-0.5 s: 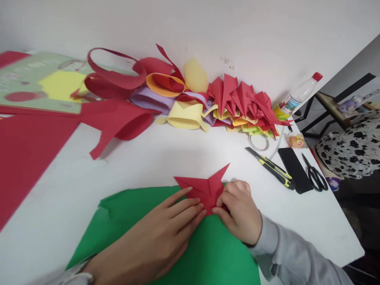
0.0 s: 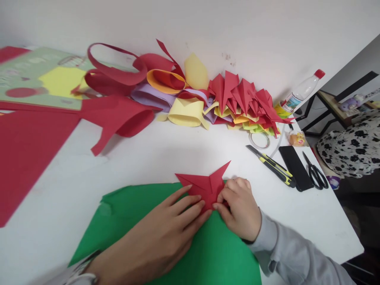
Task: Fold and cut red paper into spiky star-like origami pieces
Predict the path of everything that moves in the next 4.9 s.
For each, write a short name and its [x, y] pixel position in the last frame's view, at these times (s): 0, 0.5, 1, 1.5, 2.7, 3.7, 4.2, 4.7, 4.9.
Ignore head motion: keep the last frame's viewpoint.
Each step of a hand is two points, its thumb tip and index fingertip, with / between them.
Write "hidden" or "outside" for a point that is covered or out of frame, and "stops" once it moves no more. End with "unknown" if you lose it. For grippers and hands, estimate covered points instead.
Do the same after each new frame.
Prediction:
left hand: [202, 231]/[215, 214] [192, 224]/[211, 218] [203, 227]/[217, 214] [212, 233]/[217, 221] [218, 232]/[226, 218] [222, 231]/[230, 213] [223, 231]/[231, 218] [216, 228]/[224, 220] [216, 228]/[221, 220]
right hand: [213, 204]/[218, 205] [214, 204]/[219, 205] [214, 204]/[218, 206] [228, 201]/[231, 205] [226, 200]/[237, 202] [225, 204]/[235, 201] [226, 208]/[236, 198] [230, 205]/[236, 197] [235, 204]/[236, 195]

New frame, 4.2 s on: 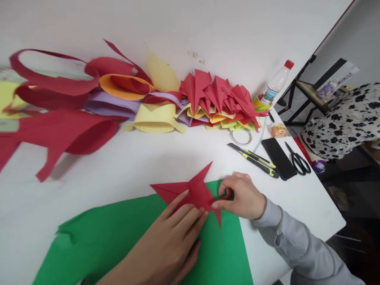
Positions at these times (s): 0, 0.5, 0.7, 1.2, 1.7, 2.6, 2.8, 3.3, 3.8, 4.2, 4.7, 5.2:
red spiky origami piece: [195, 193] [195, 195] [195, 195] [195, 194] [188, 201] [191, 200] [192, 202] [192, 208] [191, 208] [186, 216] [183, 208] [194, 205]
left hand: [205, 235]/[215, 220] [197, 235]/[207, 224] [197, 234]/[205, 224] [192, 232]/[201, 228] [152, 219]/[175, 209] [165, 222]/[193, 201] [176, 225]/[197, 207] [144, 223]/[153, 193] [193, 215]/[198, 213] [186, 211]/[189, 194] [183, 207]/[182, 197] [178, 212]/[179, 217]
right hand: [212, 210]/[221, 198] [216, 207]/[221, 198] [221, 204]/[221, 195] [214, 204]/[219, 191] [210, 211]/[211, 212] [204, 204]/[204, 204] [203, 207]/[203, 206] [216, 203]/[204, 201] [206, 218]/[199, 209] [229, 183]/[205, 212] [201, 210]/[200, 203] [213, 203]/[209, 191]

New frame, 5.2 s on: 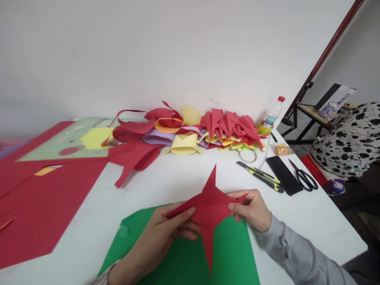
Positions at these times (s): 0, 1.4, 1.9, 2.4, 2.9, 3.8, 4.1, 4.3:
red spiky origami piece: [210, 207] [211, 208] [211, 209] [210, 213] [214, 218] [217, 203] [210, 209] [210, 206]
left hand: [201, 209]/[200, 216] [201, 211]/[199, 218] [201, 211]/[202, 216] [197, 212]/[205, 205] [197, 216]/[203, 216] [197, 225]/[200, 196] [199, 209]/[198, 229] [197, 204]/[200, 224]
right hand: [225, 207]/[221, 200] [226, 204]/[222, 198] [226, 204]/[223, 198] [229, 207]/[225, 202] [230, 212]/[226, 204] [237, 200]/[230, 195] [232, 207]/[227, 203] [234, 205]/[232, 199]

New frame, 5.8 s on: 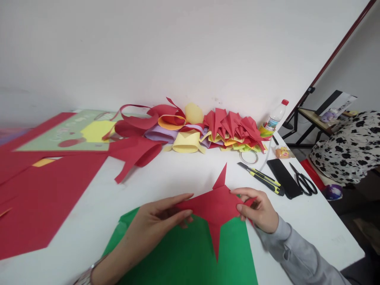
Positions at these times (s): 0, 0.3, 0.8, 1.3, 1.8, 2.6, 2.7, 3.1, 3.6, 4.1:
red spiky origami piece: [216, 206] [216, 204] [215, 199] [199, 212] [202, 209] [202, 211] [199, 212] [204, 209] [208, 214] [208, 218]
left hand: [193, 211]/[195, 194] [188, 200]/[193, 191] [177, 194]/[182, 183] [211, 227]/[208, 211] [203, 218]/[208, 210] [195, 200]/[203, 194] [192, 200]/[200, 197] [174, 199]/[196, 204] [205, 213]/[206, 218] [207, 220]/[214, 215]
right hand: [234, 206]/[229, 193] [234, 204]/[230, 187] [234, 201]/[231, 190] [219, 214]/[215, 205] [223, 209]/[217, 205] [234, 221]/[225, 224] [230, 221]/[223, 223] [235, 218]/[227, 217] [226, 209]/[228, 206] [224, 213]/[217, 209]

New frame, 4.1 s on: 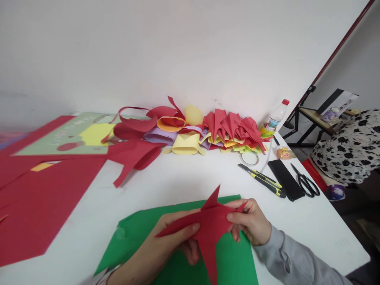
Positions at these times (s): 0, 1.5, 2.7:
red spiky origami piece: [208, 222] [199, 216] [194, 213]
left hand: [206, 225]/[214, 220] [209, 216]/[207, 211] [203, 211]/[198, 205]
right hand: [224, 218]/[218, 213] [217, 220]/[218, 223] [218, 225]/[219, 222]

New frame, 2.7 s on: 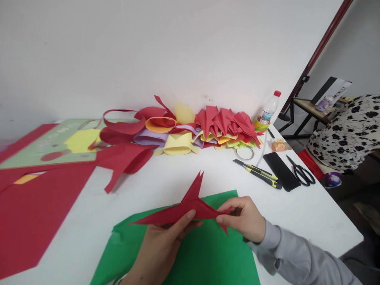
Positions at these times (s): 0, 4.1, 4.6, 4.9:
red spiky origami piece: [188, 211] [188, 209] [196, 213] [204, 203]
right hand: [213, 221]/[215, 218] [211, 223]/[212, 211] [212, 220]/[214, 214] [215, 211]/[220, 215]

